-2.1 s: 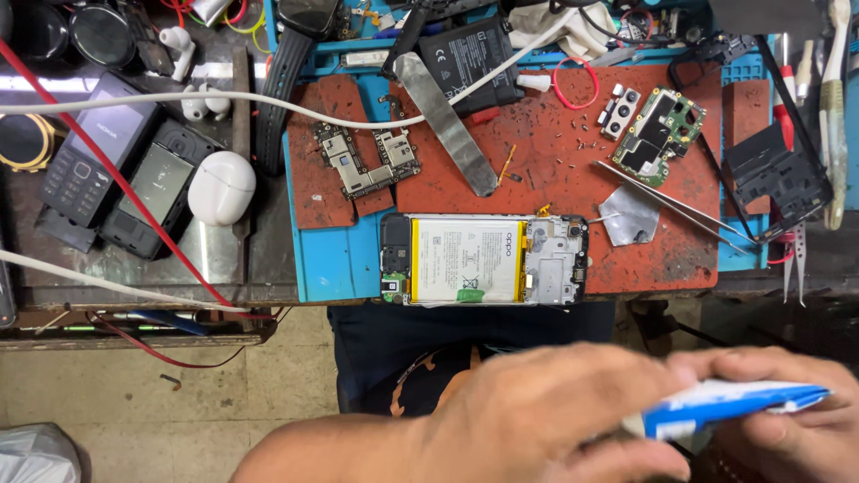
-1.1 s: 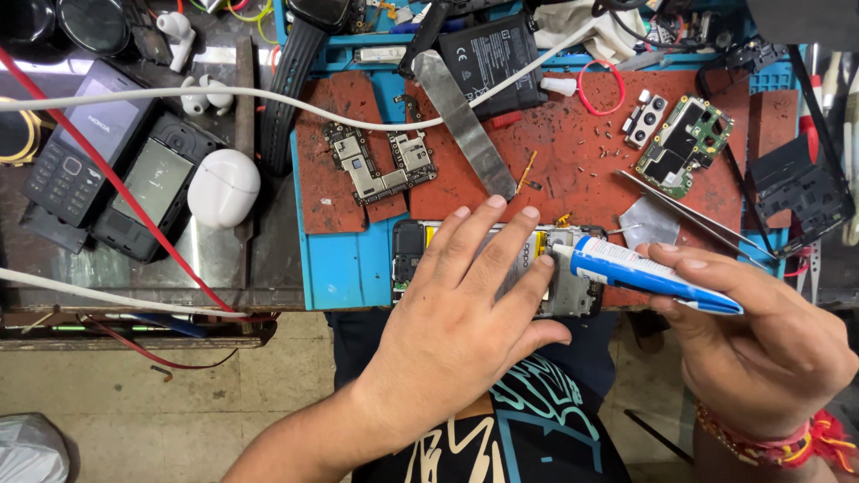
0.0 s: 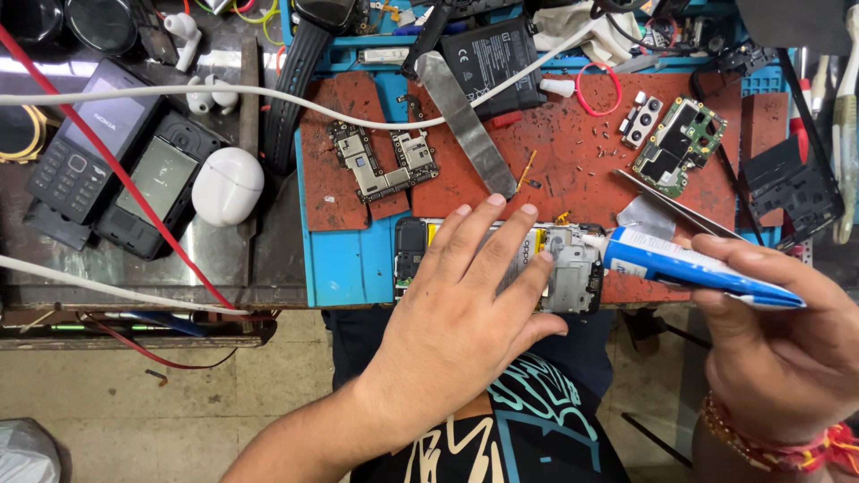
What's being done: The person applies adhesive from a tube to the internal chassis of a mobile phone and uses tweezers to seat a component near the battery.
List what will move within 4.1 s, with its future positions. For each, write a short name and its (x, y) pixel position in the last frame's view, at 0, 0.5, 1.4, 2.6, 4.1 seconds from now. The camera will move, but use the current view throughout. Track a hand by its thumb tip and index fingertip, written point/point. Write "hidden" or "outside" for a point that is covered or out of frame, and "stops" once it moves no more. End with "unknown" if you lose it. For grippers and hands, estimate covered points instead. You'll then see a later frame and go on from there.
blue and white adhesive tube: (691, 267) (641, 263) outside outside outside
left hand: (560, 338)/(543, 263) (559, 338)/(542, 263) (567, 337)/(555, 265) (564, 294)/(565, 252) (579, 241)/(557, 221)
right hand: (690, 279)/(722, 256) (655, 269)/(679, 250) outside (675, 236)/(693, 219) (778, 272)/(798, 266)

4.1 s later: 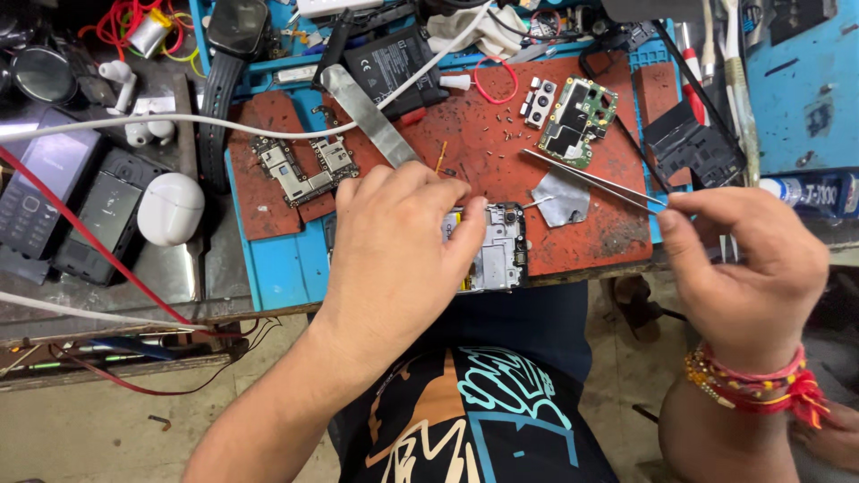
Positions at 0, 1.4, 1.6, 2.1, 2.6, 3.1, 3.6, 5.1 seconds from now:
long metal tweezers: (600, 182) (600, 182) (600, 182) (600, 182) (600, 182) (600, 182) (692, 176) (584, 263)
left hand: (478, 208)/(461, 196) (459, 183)/(459, 161) (462, 195)/(457, 176) (474, 219)/(471, 197) (463, 227)/(467, 204) (453, 228)/(457, 206) (459, 224)/(464, 195) (449, 234)/(466, 192)
right hand: (666, 213)/(680, 204) (502, 303)/(515, 200) (502, 292)/(522, 194) (496, 208)/(502, 186) (490, 200)/(492, 183) (626, 204)/(640, 176) (682, 212)/(699, 184) (513, 239)/(531, 236)

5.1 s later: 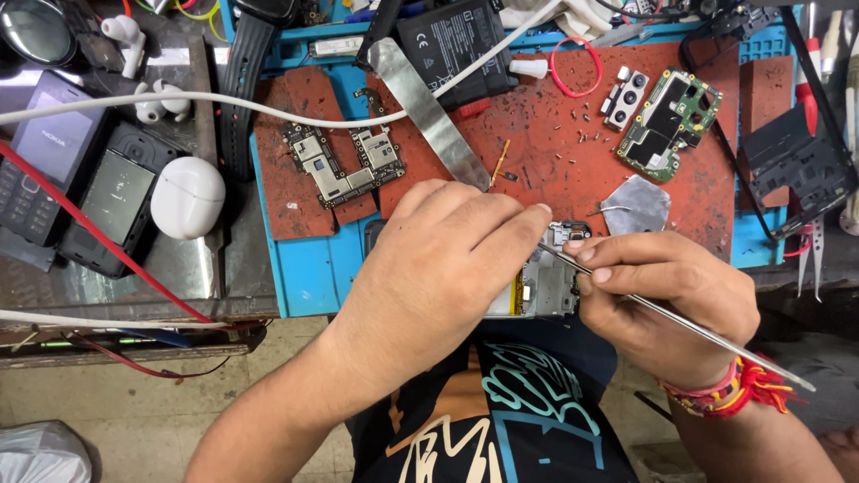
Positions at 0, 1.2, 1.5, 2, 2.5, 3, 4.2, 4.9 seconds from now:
left hand: (509, 262)/(539, 214) (519, 264)/(544, 215) (519, 264)/(545, 215) (518, 275)/(548, 221) (520, 275)/(550, 218) (517, 276)/(550, 213) (473, 292)/(505, 241) (471, 291)/(500, 243)

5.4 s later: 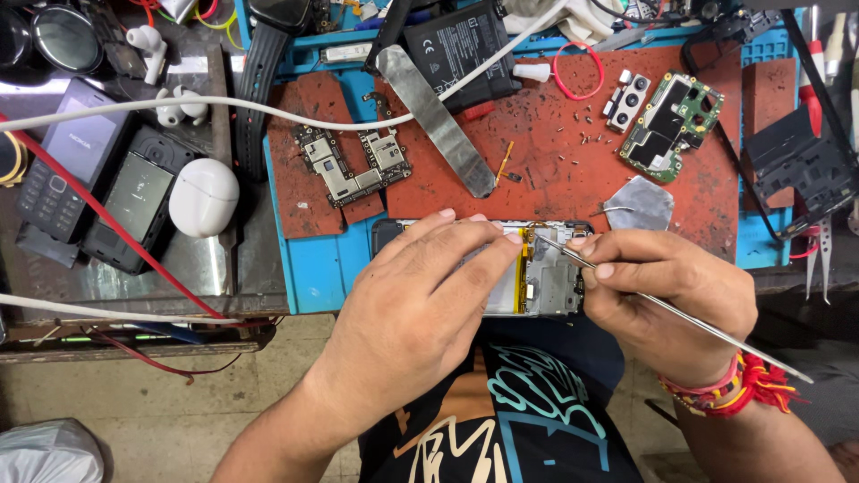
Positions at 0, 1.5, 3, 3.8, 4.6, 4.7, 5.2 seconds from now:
opened phone with yellow-edged battery: (483, 268) (483, 268) (448, 311) (466, 336) (472, 265) (475, 268) (479, 275)
long metal tweezers: (672, 309) (814, 400) (685, 326) (647, 278) stops
left hand: (482, 286)/(511, 239) (427, 360)/(441, 354) (444, 337)/(446, 307) (466, 366)/(459, 307) (486, 308)/(458, 220) (488, 311)/(460, 223) (494, 317)/(473, 230)
right hand: (580, 259)/(613, 266) (707, 355)/(722, 347) (673, 345)/(676, 299) outside outside outside outside

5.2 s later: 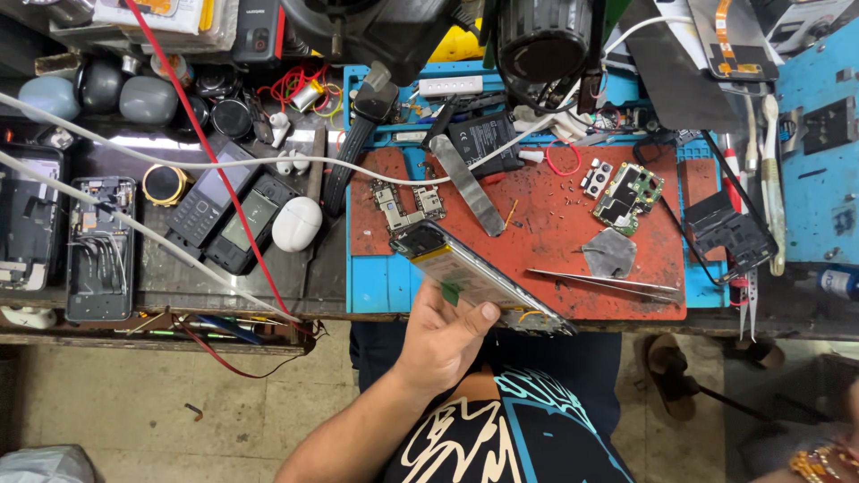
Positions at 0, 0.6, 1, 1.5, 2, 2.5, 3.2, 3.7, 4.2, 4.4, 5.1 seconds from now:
blue and white adhesive tube: (835, 282) (724, 331) (645, 319) (638, 322) (640, 321) (643, 327) (646, 330) (653, 332) (656, 336) (659, 337) (634, 319)
right hand: (827, 333)/(828, 322) (750, 341)/(751, 320) (693, 333)/(729, 302) (692, 336)/(728, 301) (695, 344)/(735, 307) (696, 345)/(728, 311) (698, 343)/(732, 315) (703, 348)/(737, 320) (705, 351)/(736, 326) (705, 352)/(737, 327) (687, 336)/(722, 306)

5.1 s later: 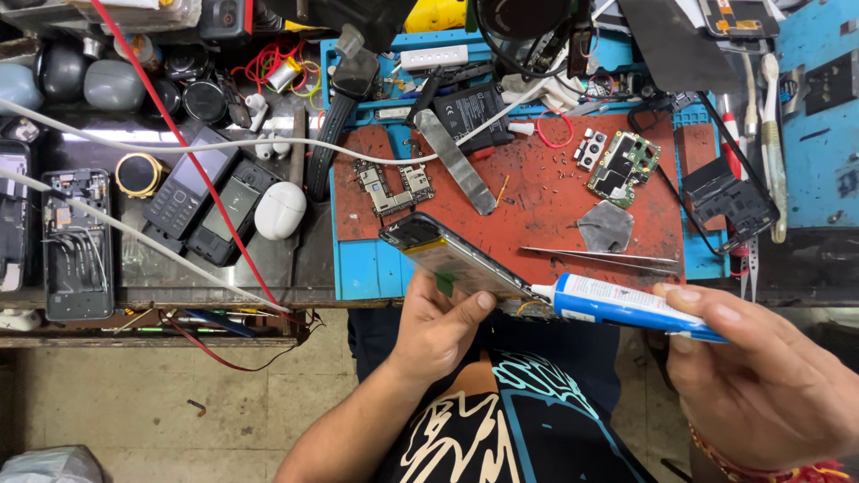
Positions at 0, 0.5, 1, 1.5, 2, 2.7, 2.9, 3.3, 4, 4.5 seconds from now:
blue and white adhesive tube: (631, 306) (828, 272) outside (843, 247) stops
opened phone with yellow-edged battery: (467, 266) (479, 270) (473, 271) (464, 283) (478, 289) (469, 289) (469, 287) (468, 286) (468, 286) (493, 296)
left hand: (487, 297)/(476, 241) (492, 300)/(481, 241) (490, 304)/(475, 257) (486, 312)/(472, 272) (493, 313)/(474, 282) (492, 309)/(478, 283) (491, 310)/(478, 281) (490, 310)/(476, 279) (487, 309)/(473, 278) (502, 309)/(482, 283)
right hand: (687, 318)/(724, 287) (856, 328)/outside outside outside (570, 356)/(582, 313) (563, 366)/(559, 292) (549, 367)/(539, 299) (606, 358)/(560, 295) (584, 332)/(588, 287) (554, 311)/(577, 252)

